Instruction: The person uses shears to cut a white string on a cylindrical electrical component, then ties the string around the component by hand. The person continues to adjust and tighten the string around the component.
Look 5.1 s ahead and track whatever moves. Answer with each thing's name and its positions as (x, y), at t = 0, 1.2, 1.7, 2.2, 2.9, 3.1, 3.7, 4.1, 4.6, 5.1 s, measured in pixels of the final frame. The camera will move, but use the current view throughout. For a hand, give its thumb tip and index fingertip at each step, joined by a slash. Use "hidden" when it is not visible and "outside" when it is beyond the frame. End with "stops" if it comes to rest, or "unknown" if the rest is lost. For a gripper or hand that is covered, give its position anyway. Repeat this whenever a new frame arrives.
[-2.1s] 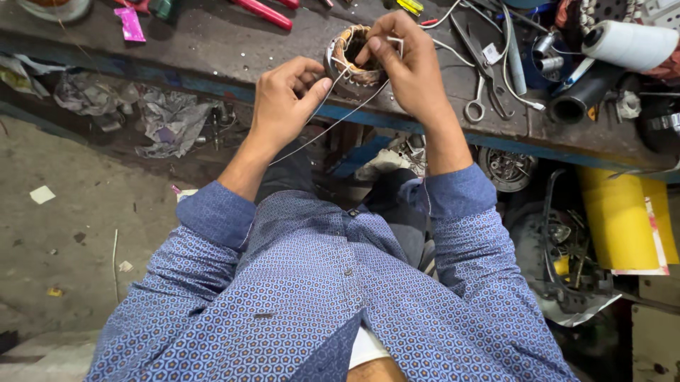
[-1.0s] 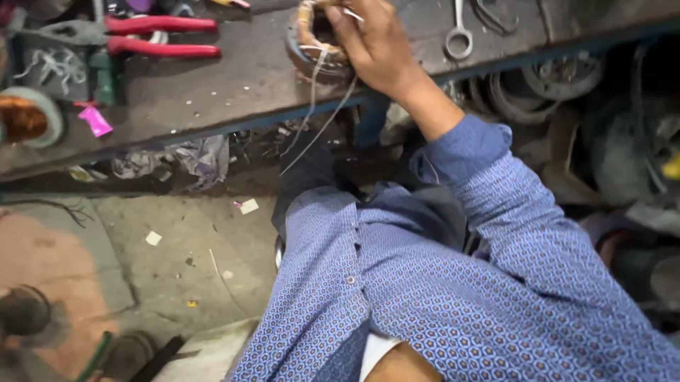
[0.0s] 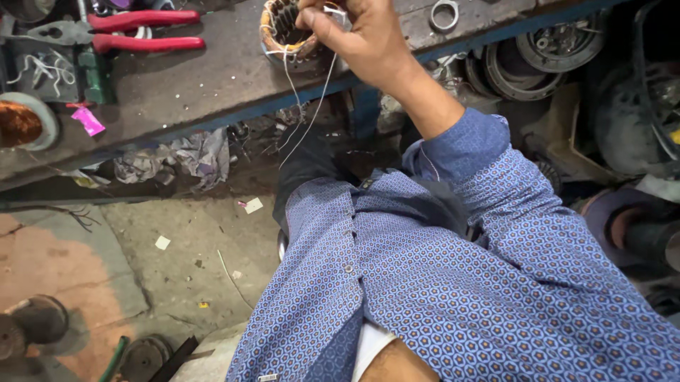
white string: (320, 104) (325, 117) (298, 95) (296, 102) (296, 102) (297, 102) (297, 99) (308, 91) (303, 96) (304, 100)
right hand: (312, 17)/(307, 14) (317, 79)/(320, 72) (289, 1)/outside (276, 9)/(275, 3) (275, 6)/(273, 0) (275, 8)/outside (280, 41)/(279, 30) (289, 38)/(292, 31) outside outside

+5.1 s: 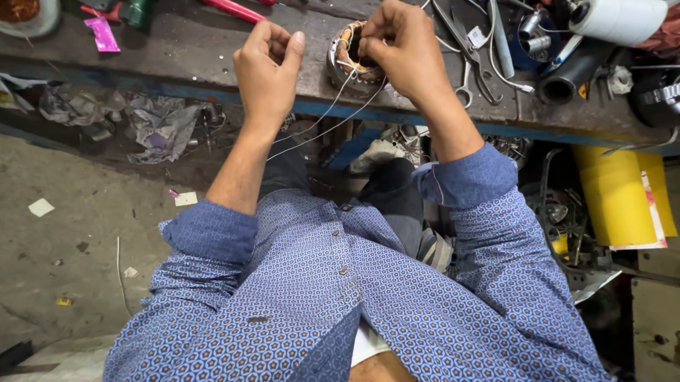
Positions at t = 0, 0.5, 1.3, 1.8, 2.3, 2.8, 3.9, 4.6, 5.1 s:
white string: (342, 122) (342, 119) (350, 109) (348, 119) (347, 137) (339, 139) (341, 135) (338, 119) (334, 123)
left hand: (300, 32)/(290, 46) (307, 39)/(294, 49) (347, 65)/(334, 44) (345, 35)/(335, 41) (342, 82)/(335, 42) (347, 81)/(335, 39) (347, 79)/(334, 37) (335, 35)/(327, 52) (334, 34)/(331, 40)
right hand: (367, 42)/(370, 36) (365, 40)/(367, 33) (364, 39)/(368, 33) (371, 42)/(376, 38) (371, 92)/(373, 84) (367, 96)/(367, 89) (370, 84)/(372, 80) (363, 52)/(363, 49) (361, 46)/(362, 44)

